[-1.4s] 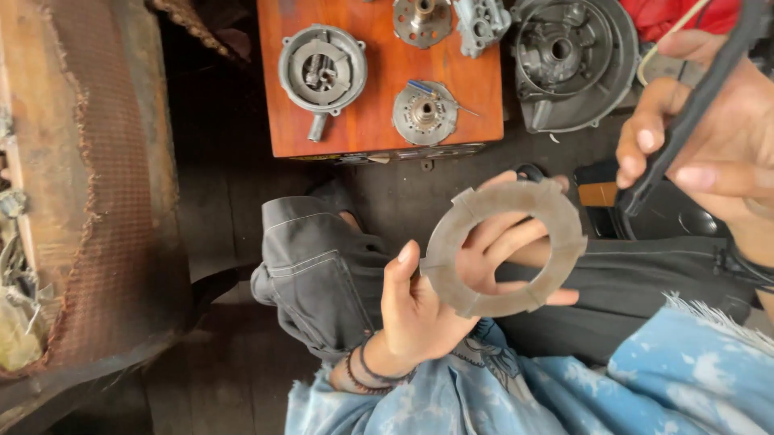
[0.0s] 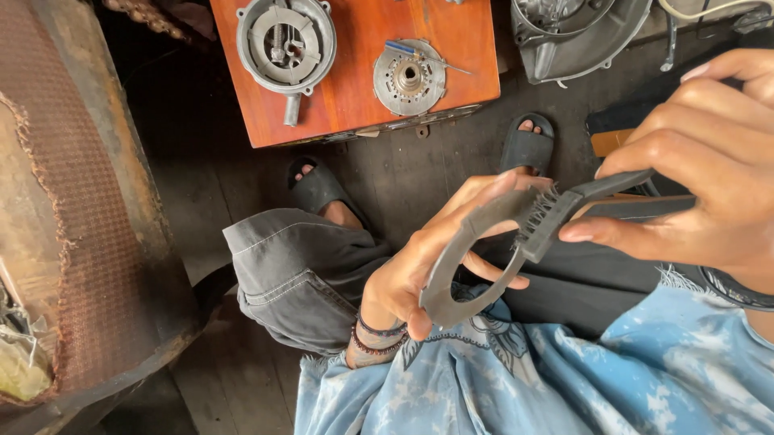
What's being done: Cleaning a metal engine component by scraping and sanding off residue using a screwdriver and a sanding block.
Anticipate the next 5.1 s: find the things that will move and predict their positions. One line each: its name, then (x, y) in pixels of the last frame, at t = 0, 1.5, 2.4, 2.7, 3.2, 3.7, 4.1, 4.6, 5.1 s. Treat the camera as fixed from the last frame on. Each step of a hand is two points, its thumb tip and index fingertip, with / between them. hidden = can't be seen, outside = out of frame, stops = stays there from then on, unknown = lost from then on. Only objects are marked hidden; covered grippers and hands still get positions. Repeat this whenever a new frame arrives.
flat metal clutch ring: (486, 257) (481, 245) (489, 215) (484, 204) (489, 214) (486, 209) (493, 213) (484, 208) (482, 210)
dark gray wire brush: (611, 191) (579, 191) (516, 218) (503, 227) (513, 203) (507, 215) (514, 216) (500, 251) (496, 274)
left hand: (412, 333)/(511, 188) (438, 325)/(510, 186) (489, 312)/(486, 168) (492, 299)/(481, 149) (493, 309)/(492, 156) (490, 307)/(487, 153) (494, 309)/(495, 161) (485, 305)/(480, 154) (483, 304)/(480, 156)
right hand: (558, 232)/(611, 173) (559, 233)/(606, 162) (531, 221)/(544, 203) (512, 236)/(527, 206) (531, 209)/(553, 197) (524, 220)/(523, 195) (531, 221)/(533, 201) (514, 259)/(527, 234) (507, 279)/(523, 250)

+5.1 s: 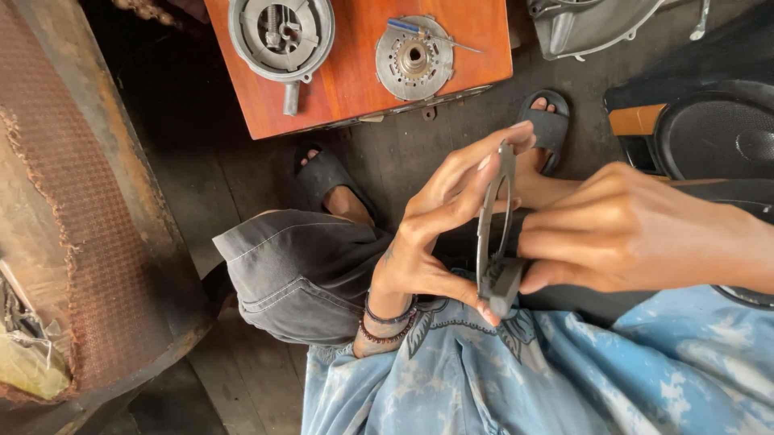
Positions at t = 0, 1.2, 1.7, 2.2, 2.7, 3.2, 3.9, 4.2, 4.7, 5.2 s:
flat metal clutch ring: (496, 221) (500, 227) (503, 229) (504, 234) (514, 242) (468, 218) (442, 211) (437, 213) (438, 231) (424, 194)
dark gray wire brush: (509, 278) (517, 247) (514, 266) (527, 254) (543, 266) (528, 239) (506, 250) (503, 248) (503, 209) (485, 224)
left hand: (496, 319)/(495, 163) (497, 329)/(505, 179) (495, 331)/(505, 182) (500, 334)/(517, 188) (506, 335)/(535, 193) (480, 322)/(441, 147) (482, 310)/(399, 171) (474, 312)/(391, 176) (462, 335)/(396, 186) (458, 286)/(384, 123)
right hand: (522, 284)/(538, 252) (528, 252)/(548, 226) (526, 272)/(539, 242) (543, 262)/(546, 232) (556, 275)/(564, 236) (536, 257)/(530, 228) (524, 277)/(561, 253) (520, 274)/(554, 251) (520, 223)/(521, 181) (500, 250)/(530, 222)

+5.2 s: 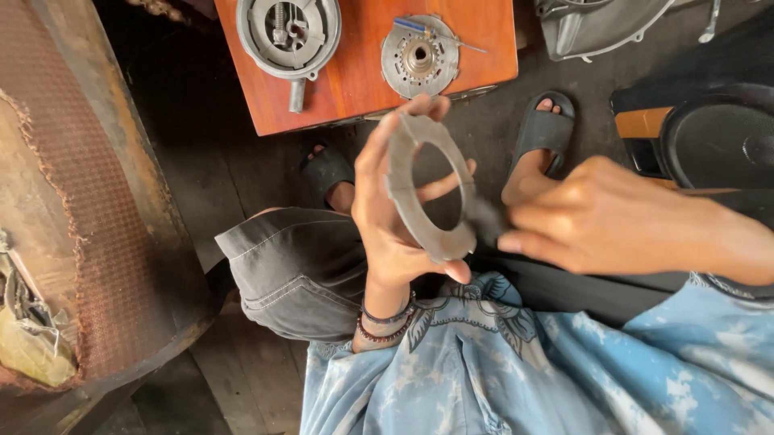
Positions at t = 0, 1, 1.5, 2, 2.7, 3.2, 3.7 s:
flat metal clutch ring: (432, 187) (459, 193) (454, 189) (473, 188) (526, 234) (485, 199) (455, 194)
dark gray wire brush: (491, 221) (491, 213) (488, 230) (516, 164) (523, 155) (482, 149) (654, 101)
left hand: (463, 280)/(393, 116) (469, 292)/(438, 118) (462, 288)/(432, 111) (457, 275)/(450, 99) (533, 310)/(532, 159) (494, 285)/(481, 102) (407, 204)/(475, 95)
right hand: (505, 247)/(536, 220) (504, 239)/(537, 223) (502, 254)/(541, 235) (528, 188)/(586, 185) (541, 186)/(566, 174) (503, 180)/(549, 172) (670, 154)/(597, 170)

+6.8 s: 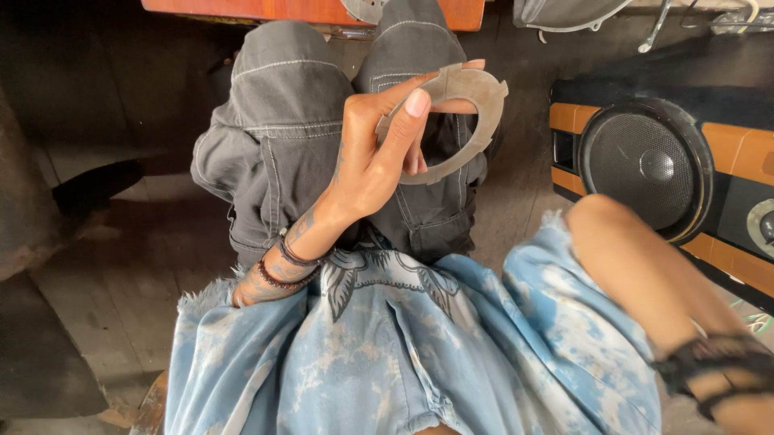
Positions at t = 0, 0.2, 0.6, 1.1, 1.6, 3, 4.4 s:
dark gray wire brush: hidden hidden (492, 125) (490, 104) (488, 90) (476, 113) (452, 120)
left hand: (422, 95)/(470, 76) (424, 101)/(470, 72) (429, 114)/(469, 74) (430, 109)/(463, 66) (425, 103)/(457, 63) (422, 110)/(454, 69) (376, 158)/(459, 77)

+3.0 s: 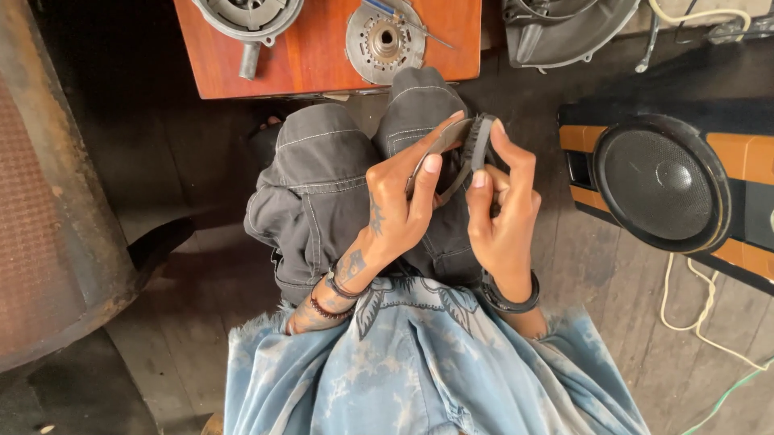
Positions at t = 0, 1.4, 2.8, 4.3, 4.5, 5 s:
flat metal clutch ring: (444, 161) (444, 167) (434, 193) (454, 160) (467, 182) (441, 199)
dark gray wire brush: (479, 150) (458, 159) (610, 33) (560, 58) (522, 58) (453, 197)
left hand: (431, 154)/(454, 119) (395, 199)/(459, 125) (345, 180)/(458, 93) (447, 221)/(451, 81) (437, 261)/(453, 91) (411, 325)/(427, 96)
right hand: (493, 171)/(496, 128) (466, 186)/(458, 149) (498, 89)/(553, 75) (579, 60)/(563, 45) (555, 76)/(548, 59) (481, 209)/(497, 187)

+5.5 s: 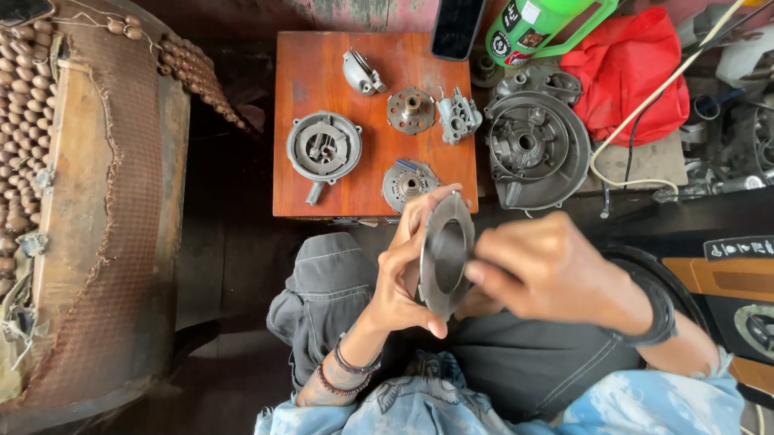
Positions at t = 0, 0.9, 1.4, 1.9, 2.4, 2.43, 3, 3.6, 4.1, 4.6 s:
dark gray wire brush: (453, 256) (460, 255) (455, 262) (455, 280) (467, 225) (460, 231) (461, 232) (444, 282) (467, 220) (460, 217)
left hand: (442, 344)/(471, 237) (455, 347)/(464, 218) (448, 348)/(461, 214) (453, 342)/(441, 200) (450, 354)/(436, 208) (450, 349)/(433, 205) (446, 349)/(430, 204) (444, 347)/(460, 238) (451, 355)/(442, 223) (461, 347)/(425, 219)
right hand: (478, 261)/(485, 261) (478, 262)/(480, 258) (476, 273)/(478, 268) (473, 279)/(485, 279) (476, 252)/(490, 257) (471, 261)/(489, 266) (469, 262)/(488, 267) (468, 284)/(480, 283) (478, 236)/(489, 242) (474, 230)/(485, 237)

